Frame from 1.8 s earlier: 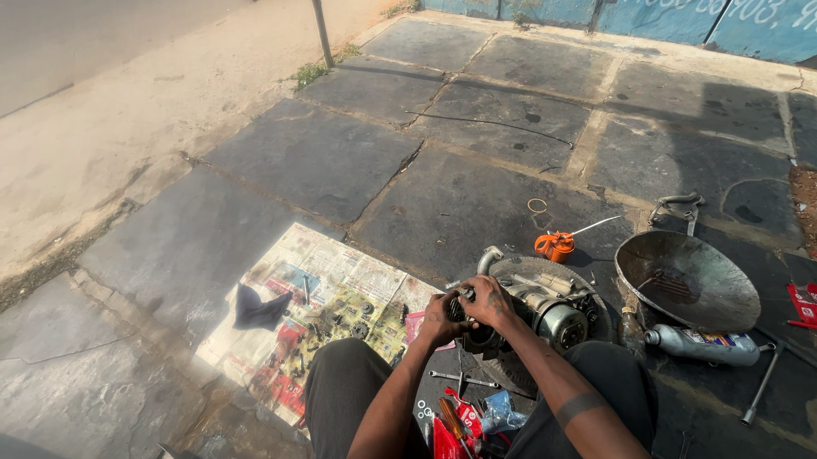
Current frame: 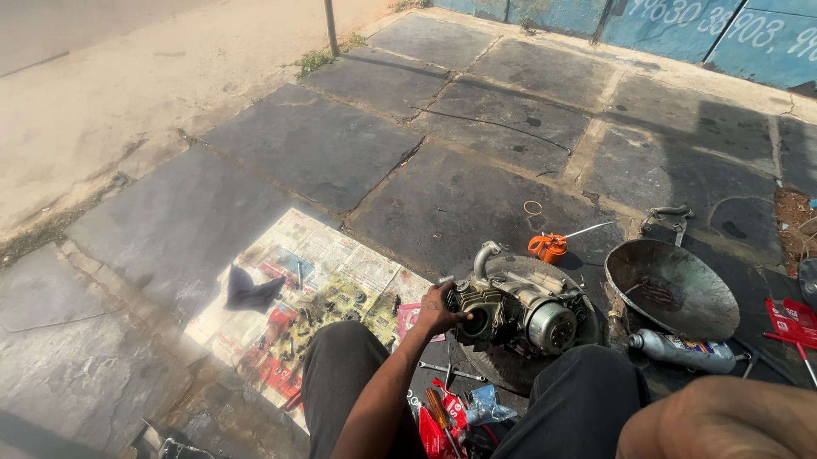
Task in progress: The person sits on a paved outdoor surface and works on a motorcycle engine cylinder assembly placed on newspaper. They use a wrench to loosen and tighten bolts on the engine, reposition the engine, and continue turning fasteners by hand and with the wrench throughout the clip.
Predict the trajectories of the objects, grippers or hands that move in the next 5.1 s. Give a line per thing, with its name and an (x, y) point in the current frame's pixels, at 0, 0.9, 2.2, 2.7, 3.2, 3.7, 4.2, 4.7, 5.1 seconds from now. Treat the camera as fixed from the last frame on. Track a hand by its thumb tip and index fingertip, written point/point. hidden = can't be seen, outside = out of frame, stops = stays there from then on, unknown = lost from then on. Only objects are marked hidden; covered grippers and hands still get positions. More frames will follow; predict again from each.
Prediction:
right hand: (745, 306)/(765, 325) (460, 289)/(458, 275) (455, 292)/(466, 279) (456, 288)/(462, 277) stops

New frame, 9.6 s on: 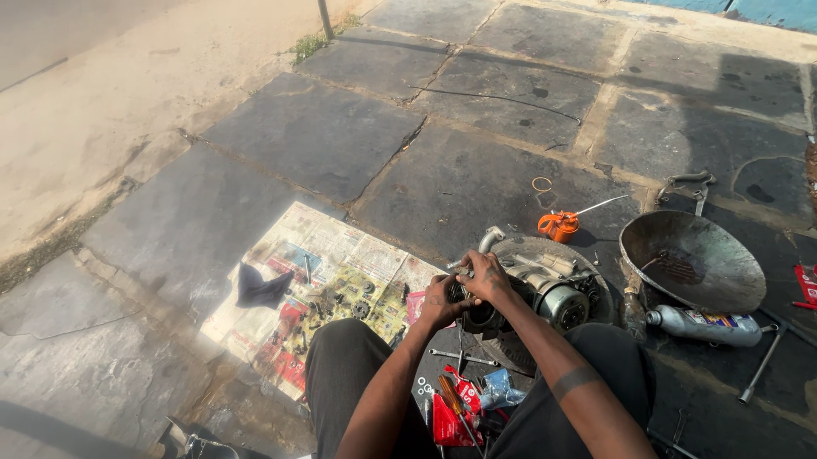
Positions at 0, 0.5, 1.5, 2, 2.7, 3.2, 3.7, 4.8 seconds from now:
right hand: (458, 279)/(466, 265) (462, 278)/(466, 264) (456, 280)/(467, 265) (457, 282)/(465, 268) (457, 281)/(468, 268) (465, 286)/(471, 267) (470, 287)/(469, 271) (471, 289)/(479, 275)

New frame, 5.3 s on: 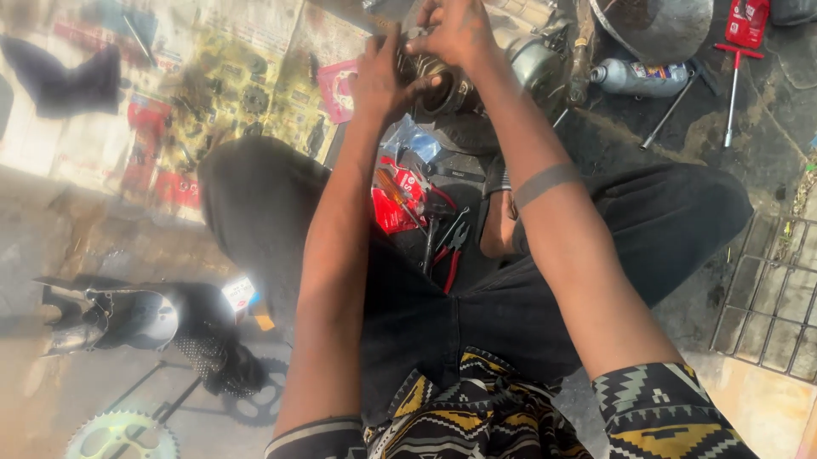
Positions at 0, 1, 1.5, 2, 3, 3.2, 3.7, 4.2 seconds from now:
ratchet wrench with black and red handle: hidden hidden (354, 255) (354, 255) (438, 42) (440, 5) outside outside
motorcycle engine with finned cylinder: (485, 70) (485, 70) (485, 70) (485, 70) (450, 71) (466, 79) (486, 57) (468, 47)
left hand: (440, 85)/(393, 22) (401, 52)/(392, 51) (392, 47)/(392, 30) (387, 61)/(373, 46) outside (407, 18)/outside (379, 13)/outside outside
right hand: (410, 48)/(426, 23) (562, 295)/(560, 298) unknown

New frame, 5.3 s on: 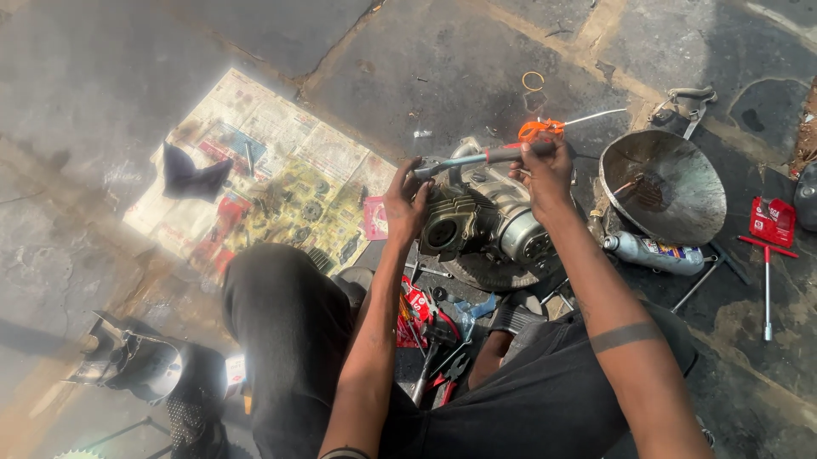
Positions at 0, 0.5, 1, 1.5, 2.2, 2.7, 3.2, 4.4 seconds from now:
ratchet wrench with black and red handle: (485, 158) (485, 154) (478, 182) (484, 163) (482, 170) (453, 193) (432, 216) (428, 229)
left hand: (427, 184)/(418, 160) (429, 188)/(420, 162) (429, 188)/(421, 161) (430, 189)/(419, 160) (431, 188)/(419, 157) (432, 192)/(421, 159) (432, 187)/(413, 172) (436, 195)/(417, 190)
right hand: (523, 149)/(536, 136) (529, 139)/(542, 123) (500, 186)/(521, 176) (520, 157)/(538, 148) (513, 173)/(526, 166) (469, 220)/(485, 198) (427, 265)/(442, 241) (431, 270)/(454, 254)

